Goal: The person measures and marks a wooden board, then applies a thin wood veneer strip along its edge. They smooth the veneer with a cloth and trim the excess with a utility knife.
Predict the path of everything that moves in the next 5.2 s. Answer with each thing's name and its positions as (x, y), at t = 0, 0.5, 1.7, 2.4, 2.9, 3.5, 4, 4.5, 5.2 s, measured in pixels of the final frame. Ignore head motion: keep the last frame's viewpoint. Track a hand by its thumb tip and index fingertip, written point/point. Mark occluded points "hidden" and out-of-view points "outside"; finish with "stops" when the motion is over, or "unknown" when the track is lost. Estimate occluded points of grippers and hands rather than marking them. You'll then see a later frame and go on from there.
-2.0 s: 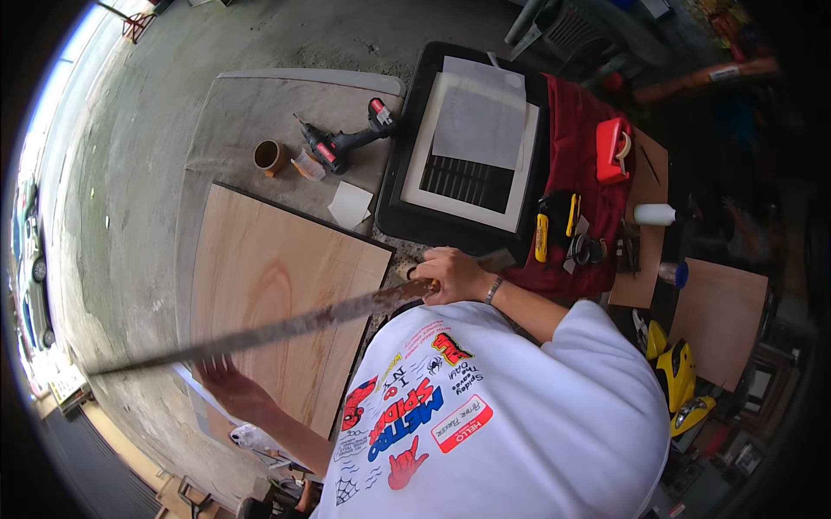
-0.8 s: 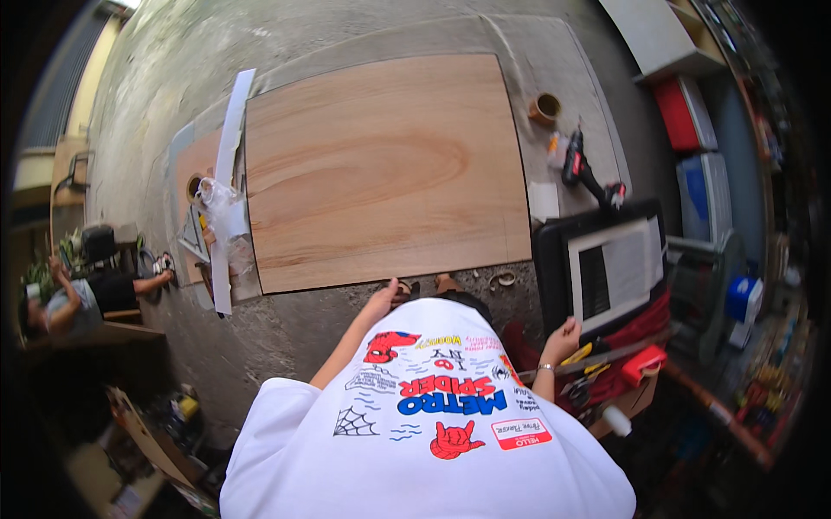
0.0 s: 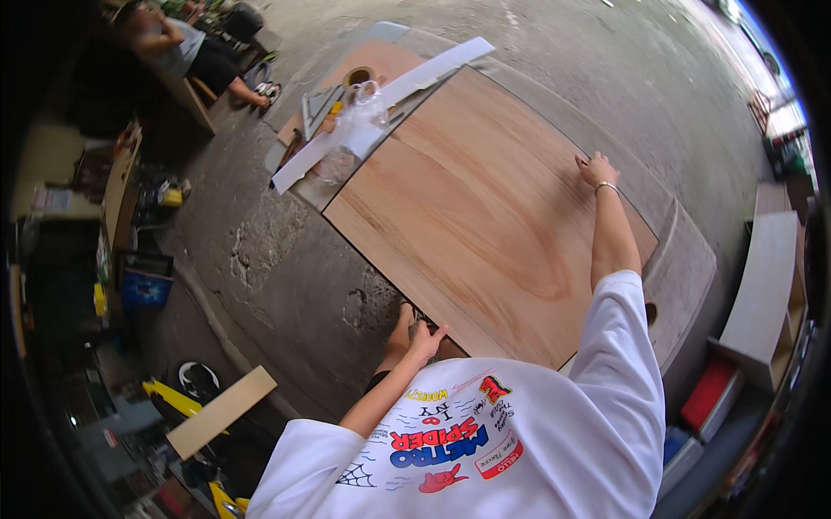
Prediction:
long rusty metal ruler: (492, 504) (492, 504) (492, 504) (492, 504) (481, 506) (626, 417) (593, 288) (580, 271) (608, 280)
black frame with plywood backing board: (487, 221) (495, 209) (546, 232) (515, 227) stops
left hand: (447, 326)/(431, 322) (445, 337)/(430, 317) (581, 112)/(569, 102) (555, 194)/(552, 195) (445, 300)/(434, 316) (445, 293)/(447, 306) (431, 294)/(426, 315) (557, 292)/(576, 249) (574, 297)/(607, 253)
right hand: (576, 155)/(595, 159) (622, 159)/(628, 158) (432, 303)/(432, 314) (470, 455)/(468, 453) (422, 460)/(415, 464) (466, 440)/(473, 445) (482, 390)/(494, 393) (473, 378)/(486, 382) (475, 383)/(492, 387)

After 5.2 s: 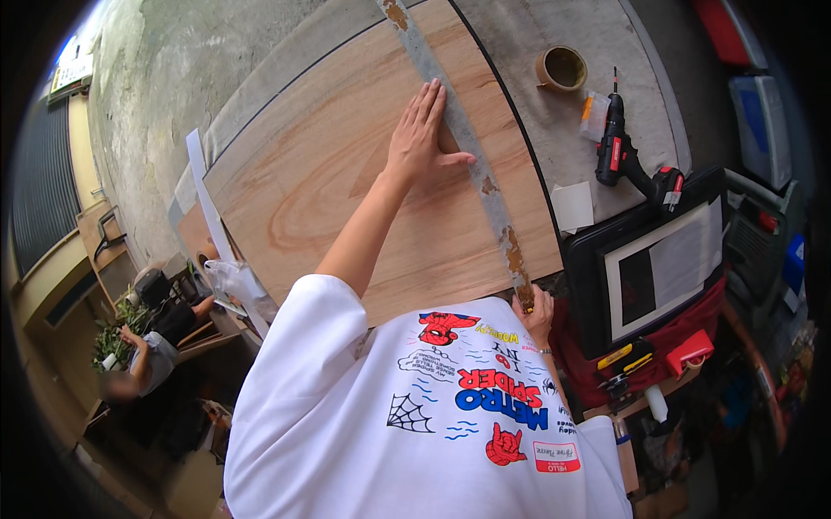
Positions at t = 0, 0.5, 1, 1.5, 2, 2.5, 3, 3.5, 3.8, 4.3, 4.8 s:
long rusty metal ruler: (457, 130) (468, 146) (470, 147) (471, 146) (468, 137) (475, 150) (473, 157) (364, 301) (390, 310) (386, 297) (384, 295)
short yellow pencil: hidden hidden hidden (570, 299) (434, 31) (545, 299) hidden hidden hidden hidden (584, 230)
left hand: (475, 162)/(441, 88) (472, 151)/(439, 83) (470, 152)/(439, 83) (475, 156)/(440, 85) (474, 156)/(438, 82) (476, 153)/(441, 82) (453, 151)/(415, 112) (314, 276)/(323, 270) (358, 304)/(367, 308) (366, 304)/(318, 316) (368, 305)/(319, 319)
right hand: (514, 298)/(531, 285) (513, 296)/(529, 283) (515, 298)/(530, 282) (569, 284)/(571, 273) (421, 27)/(423, 15) (533, 289)/(535, 273) (519, 303)/(533, 295) (584, 300)/(588, 292) (573, 247)/(564, 232) (587, 237)/(576, 214) (586, 234)/(578, 216)

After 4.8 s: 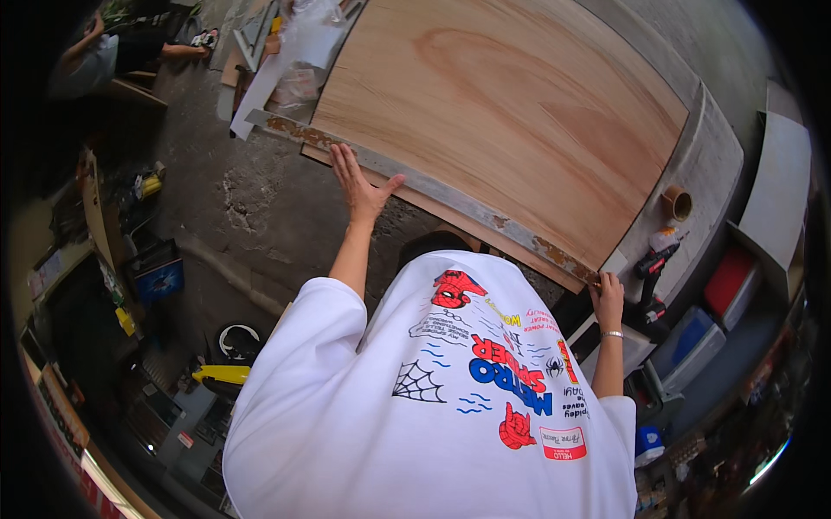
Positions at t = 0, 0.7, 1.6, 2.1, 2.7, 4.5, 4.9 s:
long rusty metal ruler: (426, 184) (428, 193) (428, 189) (430, 194) (431, 188) (461, 202) (469, 225)
right hand: (591, 287)/(599, 272) (588, 291)/(596, 275) (591, 292)/(597, 276) (589, 291)/(596, 276) (604, 281)/(609, 271) (625, 299)/(622, 294) (572, 302)/(579, 294)

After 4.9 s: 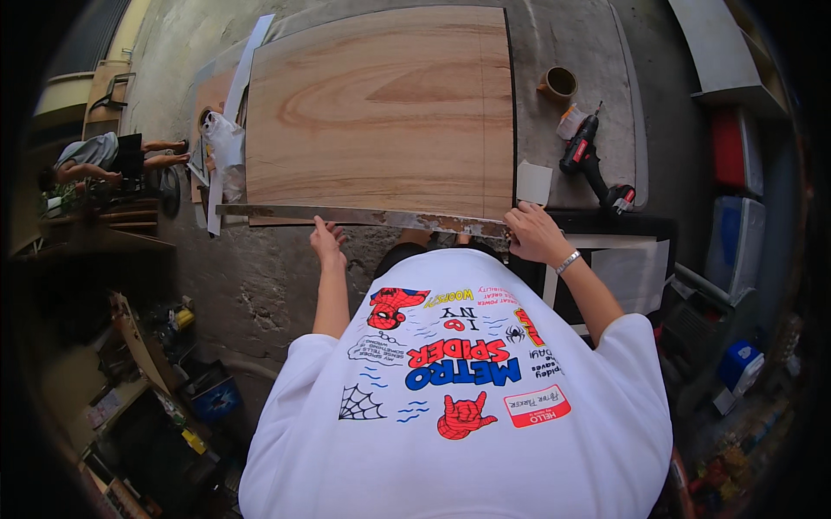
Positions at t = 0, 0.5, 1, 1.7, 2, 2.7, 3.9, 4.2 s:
long rusty metal ruler: (366, 217) (346, 205) (585, 310) (558, 423) (539, 423) hidden hidden hidden
brown packing tape roll: (557, 84) (557, 84) (557, 84) (557, 84) (557, 84) (557, 84) (334, 241) (366, 251)
left hand: (316, 214)/(323, 218) (284, 213)/(309, 179) (413, 205)/(425, 204) (362, 254)/(360, 257) (338, 294)/(332, 291) (324, 249)/(326, 254) (315, 245)/(313, 245) (331, 257)/(332, 246)
right hand: (516, 239)/(514, 226) (510, 287)/(527, 280) (443, 375)/(444, 382) (481, 409)/(475, 412) (501, 420)/(501, 424) (563, 266)/(577, 258) (390, 175)/(396, 169) (377, 214)/(370, 191)

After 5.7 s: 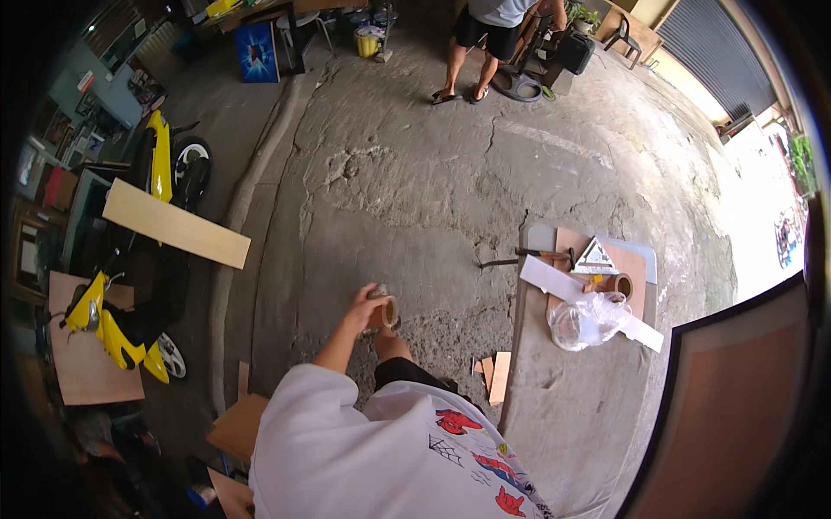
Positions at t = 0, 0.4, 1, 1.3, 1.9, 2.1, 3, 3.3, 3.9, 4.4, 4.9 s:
black frame with plywood backing board: hidden hidden (405, 2) outside outside outside outside outside outside stops
brown packing tape roll: (383, 311) hidden hidden hidden hidden outside hidden hidden hidden hidden hidden
left hand: (389, 298)/(382, 287) (364, 251)/(370, 255) (327, 64)/(337, 60) (227, 76)/(238, 68) outside/(233, 1) outside outside outside outside outside outside

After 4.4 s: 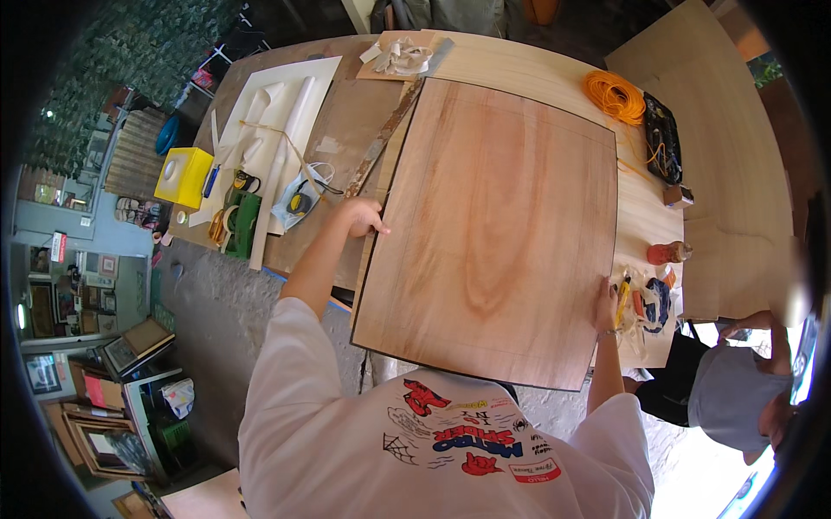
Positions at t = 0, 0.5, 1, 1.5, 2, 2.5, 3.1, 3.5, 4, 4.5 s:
brown packing tape roll: hidden hidden (382, 338) (419, 408) (465, 409) (471, 413) (464, 399) (486, 375) (506, 467) outside
left hand: (387, 236)/(376, 227) (364, 211)/(358, 213) (386, 302)/(391, 307) (417, 372)/(420, 378) (438, 376)/(451, 371) (443, 380)/(456, 374) (474, 380)/(471, 382) (481, 394)/(468, 345) (510, 462)/(526, 437) outside
right hand: (607, 274)/(598, 278) (599, 271)/(600, 280) (596, 309)/(617, 296) (631, 200)/(636, 190) (612, 167)/(610, 163) (676, 106)/(686, 108) (642, 190)/(639, 178) (508, 407)/(521, 374) (498, 479)/(508, 471) outside

